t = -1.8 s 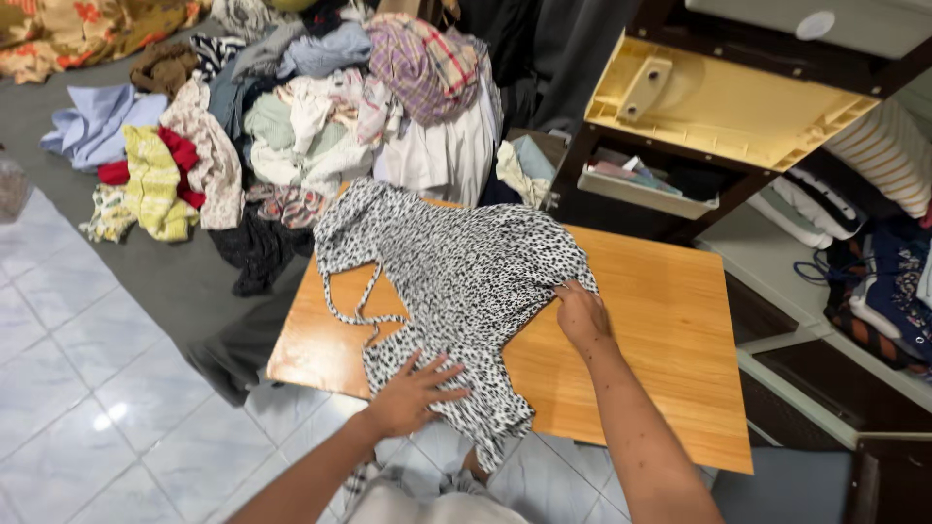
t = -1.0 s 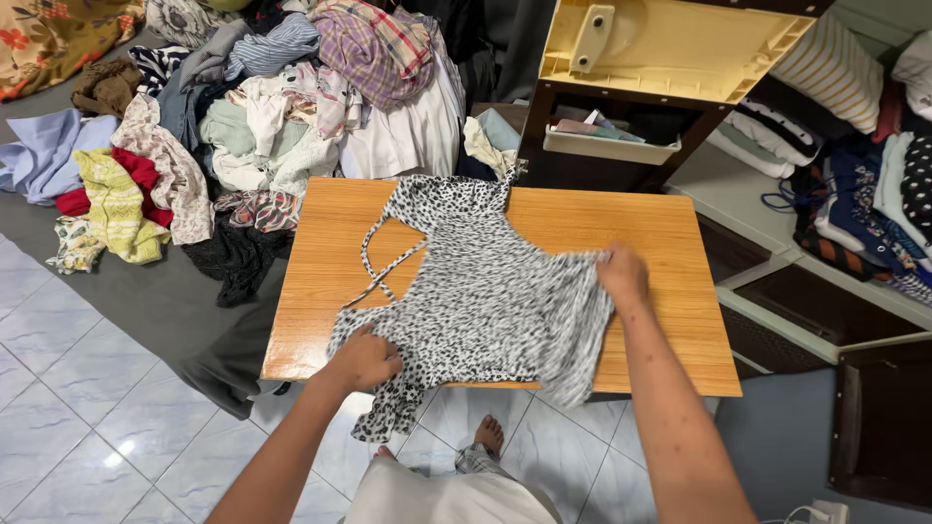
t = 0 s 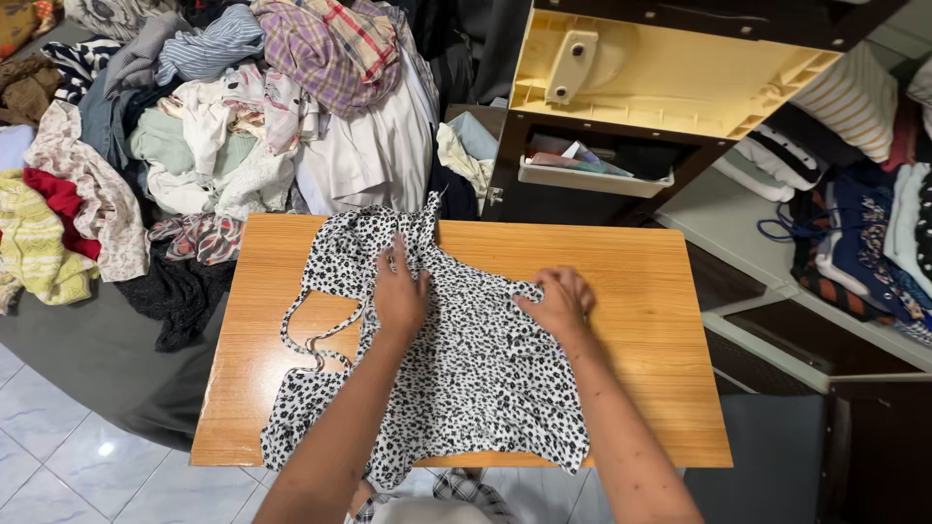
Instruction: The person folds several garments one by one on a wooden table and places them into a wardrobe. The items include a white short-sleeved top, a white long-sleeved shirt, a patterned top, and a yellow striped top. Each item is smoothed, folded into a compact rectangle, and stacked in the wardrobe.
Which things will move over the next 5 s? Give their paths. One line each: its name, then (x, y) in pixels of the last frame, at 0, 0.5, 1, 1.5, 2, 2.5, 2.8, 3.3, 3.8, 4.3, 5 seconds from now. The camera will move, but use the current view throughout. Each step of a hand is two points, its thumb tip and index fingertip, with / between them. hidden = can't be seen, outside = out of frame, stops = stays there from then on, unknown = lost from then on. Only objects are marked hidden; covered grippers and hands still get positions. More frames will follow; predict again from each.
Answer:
black-and-white spotted top: (454, 357) (451, 317) (427, 334) (423, 353) (438, 383) (447, 323) (446, 326) (453, 309) (455, 363) (456, 376) (447, 370)
left hand: (425, 272)/(402, 238) (419, 245)/(404, 227) (358, 477)/(370, 417) (315, 473)/(339, 446) (332, 458)/(345, 446) (337, 281)/(350, 309) (406, 337)/(361, 305) (376, 302)/(383, 288) (382, 414)/(387, 401) (386, 335)/(361, 296) (387, 321)/(370, 301)
right hand: (518, 304)/(534, 285) (528, 268)/(534, 239) (494, 378)/(496, 337) (536, 427)/(527, 410) (569, 439)/(573, 436) (517, 339)/(527, 301) (535, 360)/(532, 315) (595, 296)/(581, 276) (591, 424)/(579, 403) (559, 369)/(556, 356) (576, 379)/(571, 359)

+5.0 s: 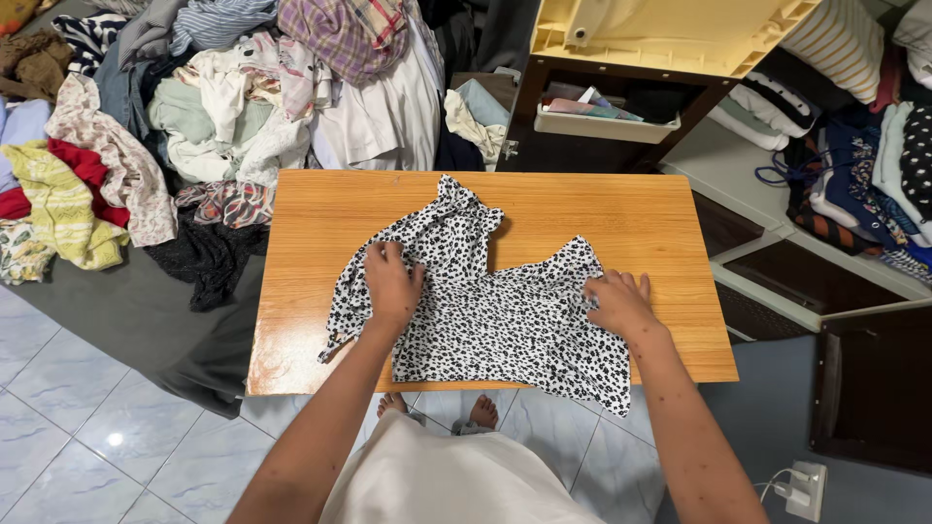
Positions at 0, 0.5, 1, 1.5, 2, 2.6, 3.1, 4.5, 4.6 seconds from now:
black-and-white spotted top: (478, 313) (476, 310) (459, 300) (449, 299) (430, 302) (428, 308) (436, 299) (432, 286) (446, 288)
left hand: (420, 269)/(403, 250) (385, 246)/(382, 247) (375, 254)/(353, 257) (358, 288)/(344, 284) (325, 314)/(308, 275) (395, 296)/(396, 271) (351, 291)/(315, 260) (362, 280)/(363, 267) (371, 275)/(378, 261)
right hand: (597, 318)/(591, 301) (588, 311)/(592, 295) (499, 259)/(505, 239) (422, 207)/(419, 203) (402, 198)/(409, 183) (441, 289)/(452, 262) (447, 229)/(458, 192) (431, 309)/(429, 270) (406, 319)/(416, 276)

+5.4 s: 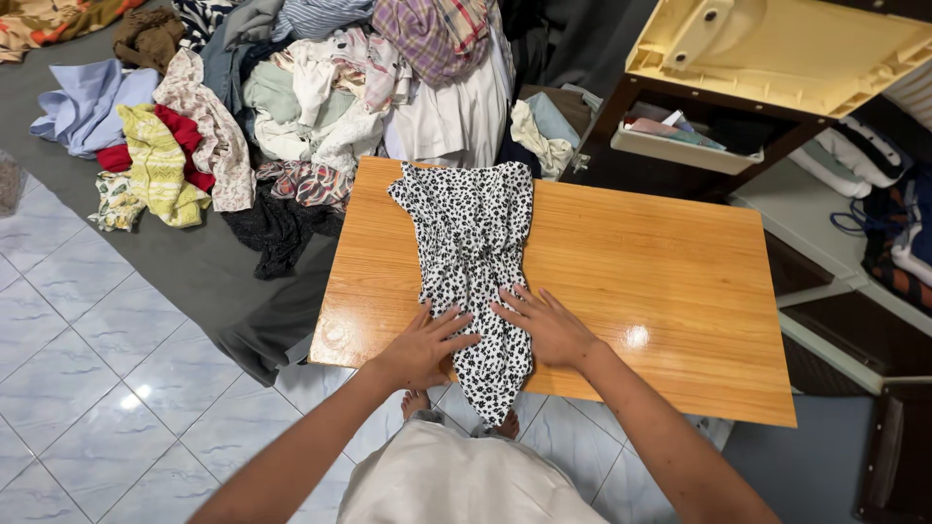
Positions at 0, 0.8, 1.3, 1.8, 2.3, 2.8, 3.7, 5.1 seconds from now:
black-and-white spotted top: (475, 277) (486, 261) (484, 268) (499, 285) (502, 274) (504, 272) (624, 359) outside
left hand: (450, 384)/(478, 338) (469, 289)/(447, 285) (467, 289)/(447, 287) (464, 331)/(462, 295) (491, 252)/(450, 236) (483, 255)/(451, 243) (624, 309)/(597, 290) outside
right hand: (540, 338)/(493, 304) (523, 293)/(536, 278) (508, 349)/(486, 305) (523, 316)/(527, 283) (537, 261)/(561, 260) (528, 260)/(583, 271) (680, 366)/(676, 373) outside

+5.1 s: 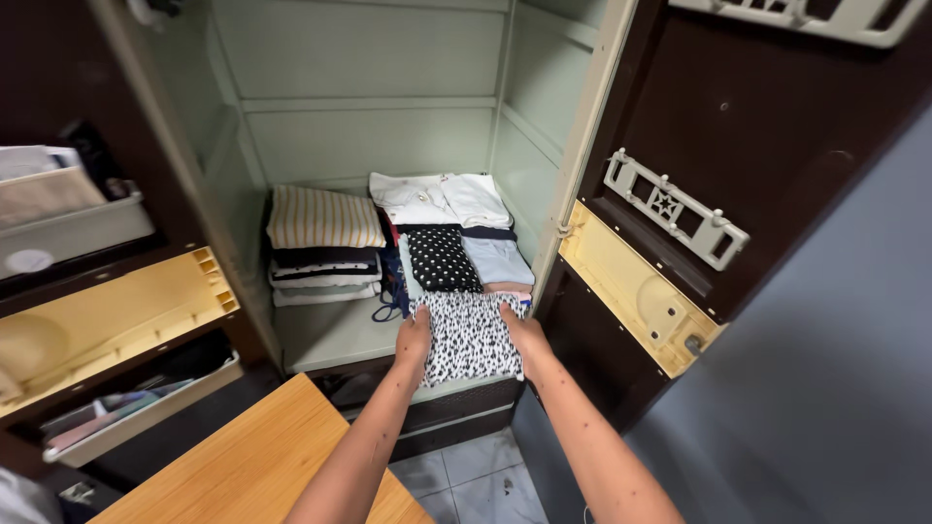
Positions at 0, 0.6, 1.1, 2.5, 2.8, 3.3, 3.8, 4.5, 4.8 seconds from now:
black-and-white spotted top: (466, 336) (474, 255) (495, 234) (502, 235) (502, 235) hidden hidden hidden hidden
left hand: (422, 308)/(426, 317) (436, 236)/(433, 249) (467, 220)/(460, 232) (412, 282)/(397, 274) (253, 501)/(235, 502) outside outside outside outside
right hand: (503, 305)/(500, 324) (506, 229)/(510, 244) (521, 223)/(529, 217) (434, 258)/(431, 237) (302, 442)/(291, 419) outside outside outside outside

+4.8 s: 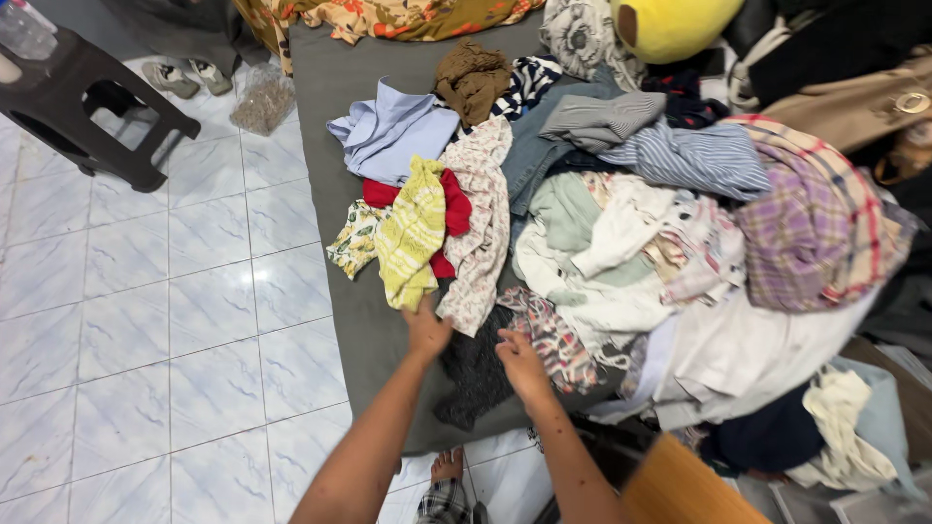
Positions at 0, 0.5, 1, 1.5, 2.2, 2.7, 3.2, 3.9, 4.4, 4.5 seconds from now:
yellow striped knit top: (412, 236) (421, 249) (503, 487) outside outside outside outside outside outside outside
left hand: (451, 317)/(420, 295) (432, 309)/(432, 299) (455, 397)/(494, 403) outside outside outside outside outside outside outside
right hand: (500, 346)/(500, 332) (466, 297)/(444, 305) (534, 510)/(517, 457) outside outside outside outside unknown

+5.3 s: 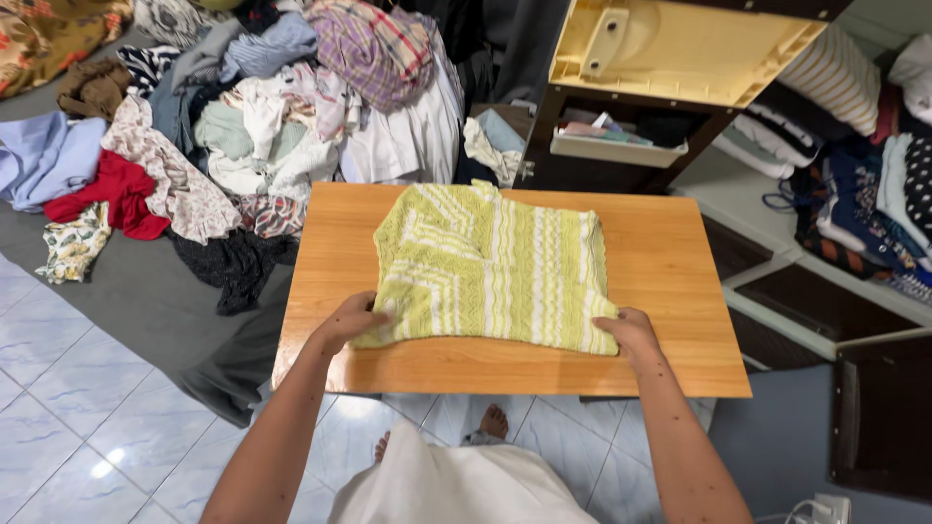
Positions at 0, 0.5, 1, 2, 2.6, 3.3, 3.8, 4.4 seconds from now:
yellow striped knit top: (491, 272) (488, 301) (490, 295) (487, 293) (495, 283) (503, 279) (493, 297) (487, 299)
left hand: (392, 313)/(390, 304) (365, 375)/(364, 360) (420, 289)/(393, 275) (443, 317)/(438, 289) (439, 254)/(429, 235) (444, 200)/(438, 176) (419, 335)/(430, 307) (425, 352)/(433, 339)
right hand: (595, 314)/(598, 315) (612, 333)/(624, 326) (496, 295)/(499, 273) (472, 328)/(477, 295) (581, 268)/(582, 226) (588, 226)/(600, 223) (622, 298)/(614, 287) (590, 267)/(610, 266)

